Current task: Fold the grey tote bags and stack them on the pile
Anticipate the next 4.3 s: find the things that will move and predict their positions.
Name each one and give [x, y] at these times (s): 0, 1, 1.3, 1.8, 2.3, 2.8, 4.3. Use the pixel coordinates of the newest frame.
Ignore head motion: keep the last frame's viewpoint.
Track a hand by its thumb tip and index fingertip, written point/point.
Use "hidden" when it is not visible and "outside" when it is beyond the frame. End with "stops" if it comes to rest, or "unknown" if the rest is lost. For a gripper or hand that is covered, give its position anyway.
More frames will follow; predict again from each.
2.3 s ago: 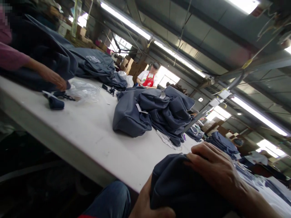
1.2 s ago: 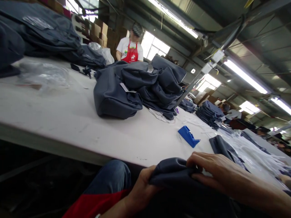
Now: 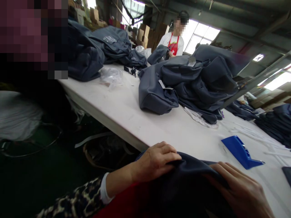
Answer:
grey tote bag: [191, 191] [227, 170] [217, 152] [207, 146] [205, 146] [203, 146] [202, 145]
bunch of paper hang tags: hidden [268, 195] [229, 132] [195, 115] [188, 113] stops
left hand: [175, 164]/[182, 158] [184, 132]/[186, 135] [174, 131]/[174, 130] [167, 138]/[167, 138] [165, 131]/[166, 132] [161, 130]/[160, 128] [161, 131]/[161, 129]
right hand: [207, 177]/[207, 173] [214, 107]/[213, 107] [172, 102]/[175, 96] [170, 128]/[169, 122] [173, 130]/[171, 127] [171, 132]/[170, 129] [170, 134]/[168, 131]

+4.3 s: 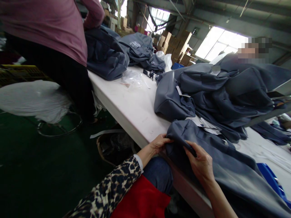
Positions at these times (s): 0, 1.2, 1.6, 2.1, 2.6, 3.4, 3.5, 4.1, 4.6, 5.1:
grey tote bag: [225, 170] [221, 173] [222, 174] [204, 160] [199, 157] [205, 163] [204, 163] [212, 168] stops
bunch of paper hang tags: [206, 126] [205, 125] [208, 126] [210, 131] stops
left hand: [176, 142]/[175, 139] [166, 137]/[163, 136] [165, 134]/[164, 128] [187, 161]/[189, 153] [180, 161]/[187, 152] [194, 175]/[200, 161] [195, 176]/[200, 162] [200, 178]/[201, 161] [188, 152]/[188, 139] [207, 168]/[205, 157]
right hand: [186, 148]/[184, 143] [172, 156]/[170, 147] [166, 157]/[167, 147] [208, 159]/[204, 149] [225, 186]/[226, 176] [235, 201]/[238, 188] [234, 201]/[237, 188] [210, 174]/[211, 163] [212, 175]/[210, 163] [210, 173]/[210, 163]

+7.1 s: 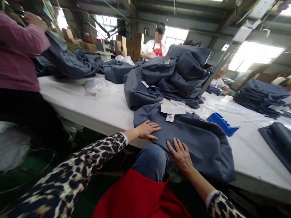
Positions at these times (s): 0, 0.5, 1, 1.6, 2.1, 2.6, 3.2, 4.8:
grey tote bag: [184, 138] [184, 141] [184, 143] [174, 136] [176, 128] [177, 127] [182, 127] [173, 138]
bunch of paper hang tags: [172, 111] [171, 112] [171, 113] [171, 114] [178, 113] [175, 117] [172, 117] [172, 113]
left hand: [157, 140]/[161, 129] [152, 145]/[158, 135] [150, 145]/[157, 136] [160, 112]/[162, 106] [164, 99]/[167, 98] [165, 105]/[166, 101] [168, 106]/[171, 101] [162, 113]/[160, 111]
right hand: [176, 152]/[167, 142] [171, 158]/[164, 150] [172, 160]/[165, 152] [193, 124]/[198, 124] [207, 128]/[206, 124] [227, 143]/[217, 141] [210, 132]/[204, 131] [198, 126]/[202, 132]

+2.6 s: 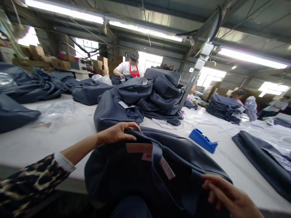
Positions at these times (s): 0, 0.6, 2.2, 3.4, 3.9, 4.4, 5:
grey tote bag: [155, 170] [159, 171] [156, 174] [170, 174] [173, 161] [160, 159] [158, 157]
bunch of paper hang tags: [150, 156] [145, 159] [152, 140] [155, 132] [161, 128] [157, 136] [158, 135]
left hand: [137, 140]/[140, 132] [138, 145]/[144, 135] [141, 140]/[138, 137] [139, 127]/[134, 130] [150, 126]/[144, 127] [145, 134]/[140, 137] [145, 133]/[140, 135]
right hand: [214, 186]/[203, 178] [193, 171]/[187, 168] [181, 152]/[186, 158] unknown

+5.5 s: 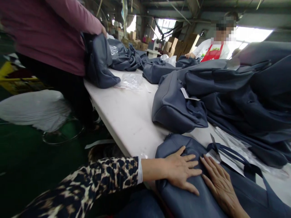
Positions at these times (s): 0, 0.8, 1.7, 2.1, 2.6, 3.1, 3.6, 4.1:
grey tote bag: [211, 185] outside outside outside hidden outside outside [212, 198]
bunch of paper hang tags: [225, 161] [225, 161] [225, 161] [229, 162] outside outside outside outside
left hand: [200, 195]/[202, 173] [198, 193]/[201, 176] [206, 209]/[214, 195] outside outside [226, 172]/[237, 172] [222, 186]/[202, 170] [188, 157]/[192, 145]
right hand: [202, 174]/[201, 158] [213, 208]/[208, 184] outside outside unknown

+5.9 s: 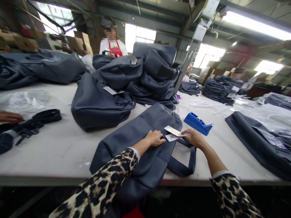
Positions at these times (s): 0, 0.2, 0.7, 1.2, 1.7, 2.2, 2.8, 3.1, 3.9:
bunch of paper hang tags: [175, 134] [173, 134] [172, 133] [171, 131] [170, 131] [173, 128] [178, 122] [171, 127] [174, 132]
left hand: [167, 140]/[165, 137] [172, 131]/[169, 131] [169, 127]/[168, 129] [166, 130]/[166, 124] [166, 129]/[165, 123] [168, 127]/[168, 124] [168, 130]/[169, 125] [168, 129]/[170, 127] [173, 137]/[173, 131]
right hand: [185, 137]/[181, 134] [184, 135]/[180, 134] [171, 131]/[169, 119] [179, 138]/[173, 137] [178, 138]/[174, 138] [176, 129]/[176, 129] [179, 121]/[179, 120] [172, 125]/[171, 122] [192, 135]/[192, 134]

